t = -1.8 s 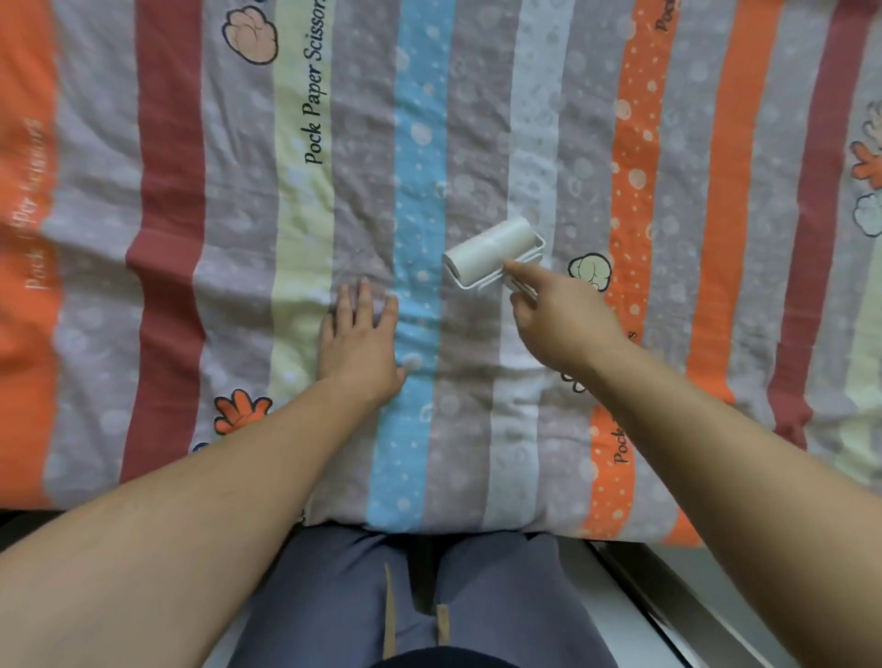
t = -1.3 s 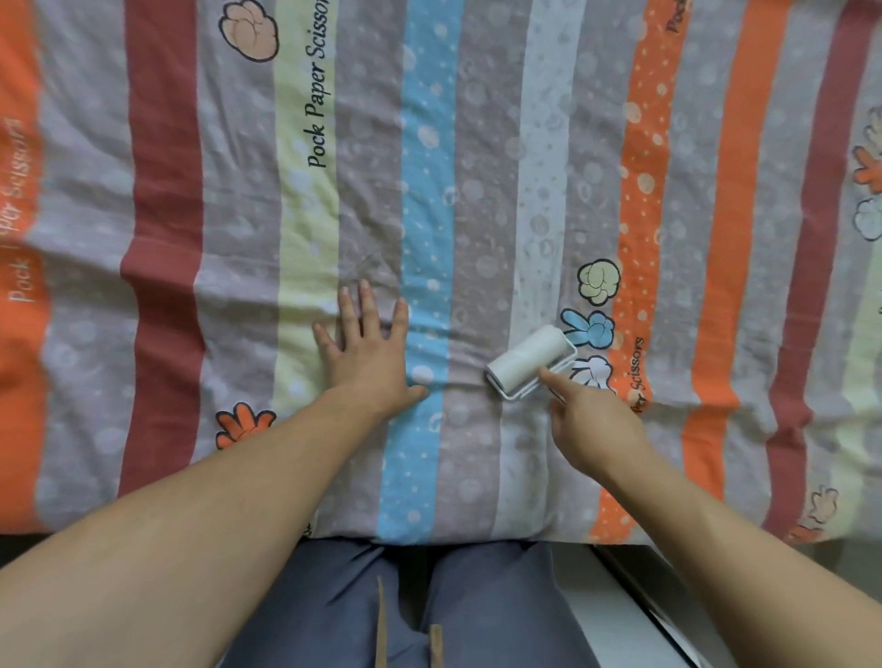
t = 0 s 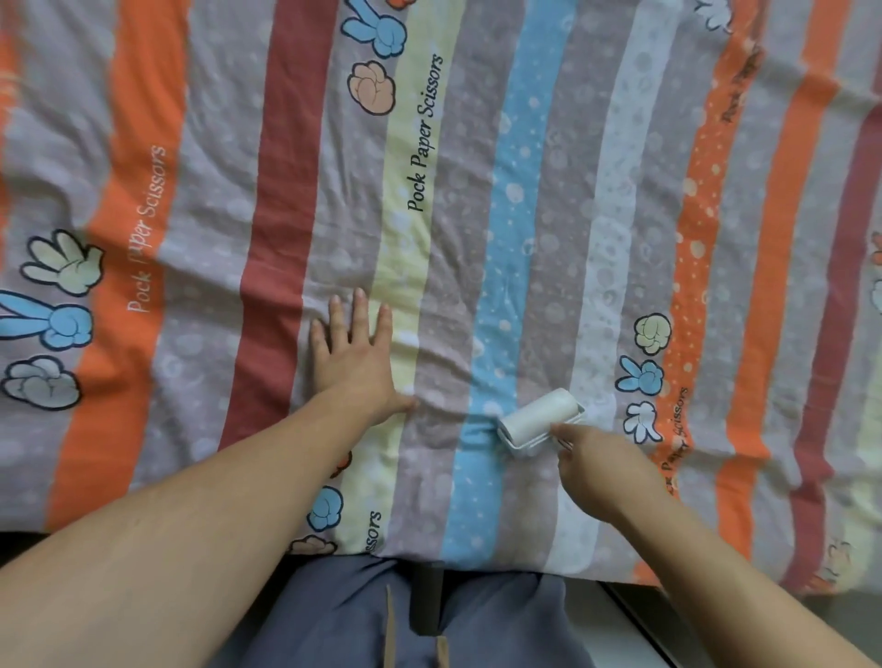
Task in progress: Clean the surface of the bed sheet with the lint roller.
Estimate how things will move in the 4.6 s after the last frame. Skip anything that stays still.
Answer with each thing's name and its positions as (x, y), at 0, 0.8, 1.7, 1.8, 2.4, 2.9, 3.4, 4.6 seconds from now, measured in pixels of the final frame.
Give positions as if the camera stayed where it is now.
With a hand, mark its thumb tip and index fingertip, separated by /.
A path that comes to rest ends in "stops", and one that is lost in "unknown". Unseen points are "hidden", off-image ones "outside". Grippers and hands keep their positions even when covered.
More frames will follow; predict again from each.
white lint roller: (542, 420) (469, 378) (386, 296) (416, 344) (337, 257) (341, 328) (308, 296) (181, 226)
left hand: (426, 389)/(382, 299) (386, 372)/(334, 277) (306, 357)/(282, 260) (310, 370)/(282, 263) (280, 366)/(211, 249) (268, 364)/(216, 248) (226, 297)/(206, 242) (162, 275)/(125, 212)
right hand: (569, 448)/(549, 417) (489, 414)/(473, 376) (411, 339)/(395, 318) (435, 381)/(420, 359) (355, 295)/(351, 262) (360, 369)/(351, 331) (331, 336)/(319, 301) (210, 268)/(197, 226)

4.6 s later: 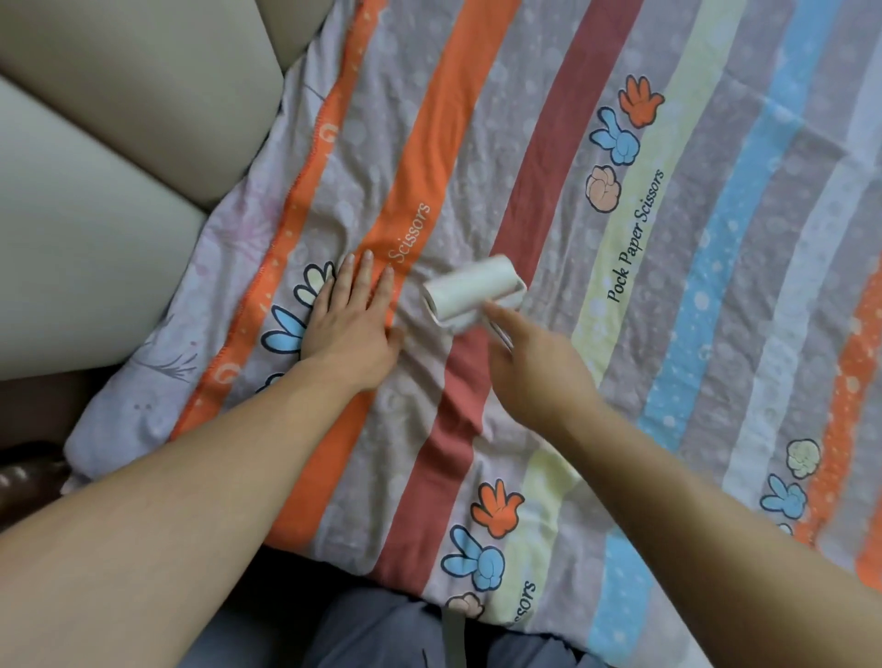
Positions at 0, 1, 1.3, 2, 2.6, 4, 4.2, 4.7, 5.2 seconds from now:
white lint roller: (475, 295) (488, 331) (385, 236) (401, 330) (380, 358) (408, 400) (245, 356) (420, 433) (228, 483)
left hand: (401, 319)/(384, 258) (313, 327)/(278, 270) (249, 312)/(255, 274) (249, 291)/(204, 288) (203, 302)/(221, 336) (175, 375)/(175, 401) (179, 392)/(184, 437) (166, 398)/(186, 422) (164, 440)/(166, 442)
right hand: (498, 339)/(483, 296) (519, 373)/(496, 333) (403, 271)/(391, 250) (425, 370)/(407, 325) (400, 400)/(381, 351) (456, 424)/(407, 404) (301, 380)/(257, 350) (458, 446)/(417, 424) (289, 487)/(235, 469)

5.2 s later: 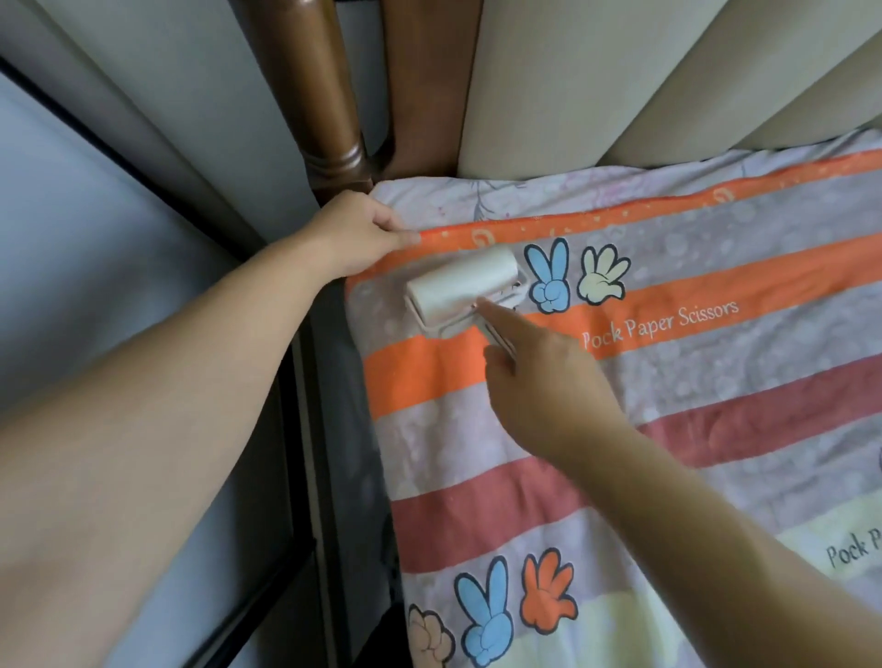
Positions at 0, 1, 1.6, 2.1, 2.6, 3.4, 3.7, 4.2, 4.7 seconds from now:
white lint roller: (467, 292) (433, 327) (455, 438) (385, 337) (463, 467) (608, 403) (608, 626) (737, 490) (679, 661)
left hand: (420, 238)/(413, 243) (399, 234)/(400, 238) (403, 252)/(401, 244) (402, 247)/(396, 235) (404, 245)/(402, 239) (501, 375)/(490, 322) (513, 389)/(493, 325) (549, 427)/(583, 363) (583, 488)/(580, 406)
right hand: (498, 346)/(478, 290) (463, 381)/(433, 315) (477, 559)/(460, 457) (412, 401)/(397, 319) (485, 570)/(465, 481) (619, 445)/(607, 398) outside/(607, 620) (751, 555)/(730, 494) outside/(657, 661)

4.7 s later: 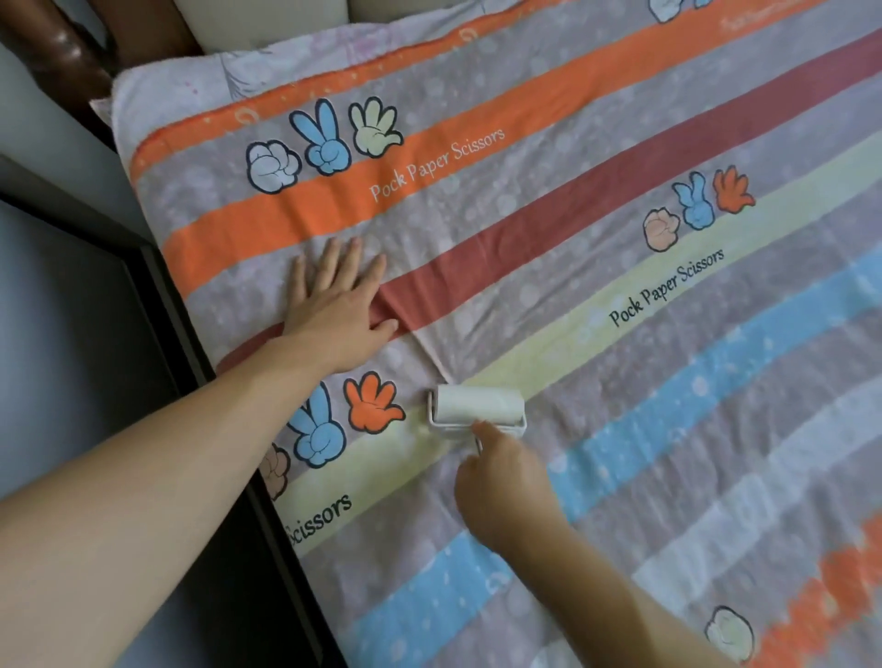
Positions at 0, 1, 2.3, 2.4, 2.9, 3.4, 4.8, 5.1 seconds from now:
white lint roller: (477, 412) (393, 334) (379, 487) (390, 510) (235, 369) (386, 547) (606, 457) (606, 341)
left hand: (396, 315)/(377, 246) (279, 315)/(273, 274) (243, 354)/(228, 333) (244, 370)/(243, 352) (190, 419)/(252, 394) (225, 392)/(247, 382) (467, 497)/(451, 429) (491, 455)/(472, 388)
right hand: (476, 459)/(468, 422) (406, 381)/(396, 351) (403, 540)/(381, 485) (415, 564)/(391, 508) (254, 410)/(241, 374) (414, 602)/(389, 537) (623, 509)/(598, 466) (610, 383)/(599, 344)

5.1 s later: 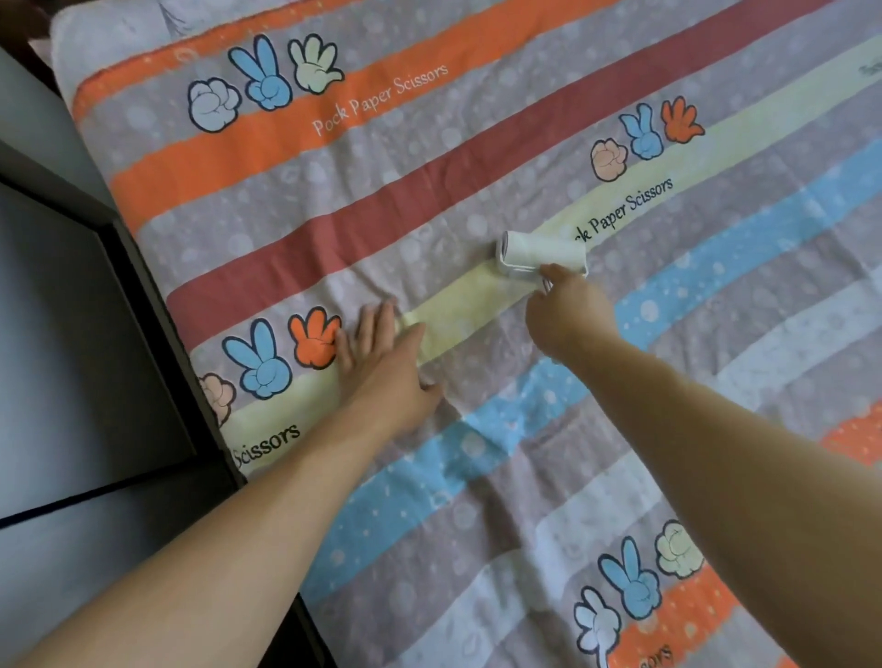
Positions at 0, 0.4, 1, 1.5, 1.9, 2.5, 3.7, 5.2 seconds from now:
white lint roller: (543, 256) (546, 439) (440, 294) (451, 462) (481, 516) (370, 448) (338, 539) outside
left hand: (438, 377)/(419, 314) (438, 390)/(410, 311) (369, 413)/(296, 347) (326, 419)/(287, 368) (315, 434)/(239, 398) (269, 446)/(226, 401) (241, 445)/(272, 427) (523, 521)/(492, 439)
right hand: (546, 294)/(540, 263) (556, 487)/(539, 446) (450, 328)/(444, 290) (465, 512)/(451, 464) (511, 558)/(481, 513) (389, 487)/(374, 448) (360, 585)/(339, 539) outside

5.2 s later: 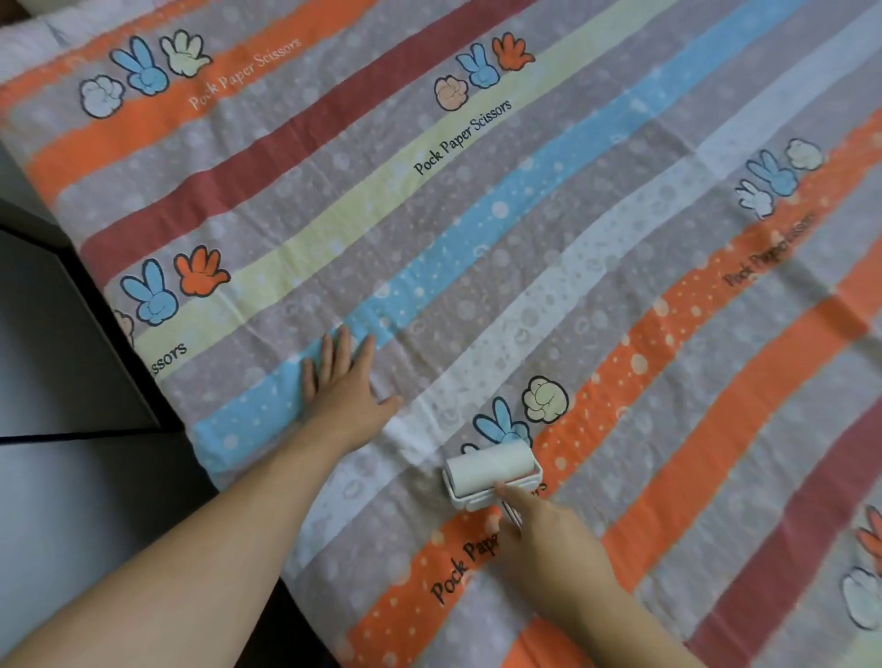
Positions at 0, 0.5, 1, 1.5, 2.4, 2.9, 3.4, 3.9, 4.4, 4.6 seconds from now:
white lint roller: (492, 475) (441, 243) (492, 462) (428, 441) (459, 588) (302, 377) (397, 637) (198, 458) (368, 665) outside
left hand: (400, 392)/(365, 328) (418, 400)/(364, 329) (382, 392)/(360, 348) (374, 490)/(281, 443) (281, 507)/(234, 484) (254, 510)/(235, 485) (260, 514)/(238, 483) (223, 576)/(271, 527) (226, 600)/(284, 557) (232, 634)/(288, 592)
right hand: (503, 517)/(487, 483) (445, 270)/(442, 248) (502, 506)/(488, 469) (443, 481)/(427, 446) (479, 618)/(461, 581) (317, 410)/(314, 383) outside/(397, 639) (221, 486)/(208, 448) outside/(365, 661) outside

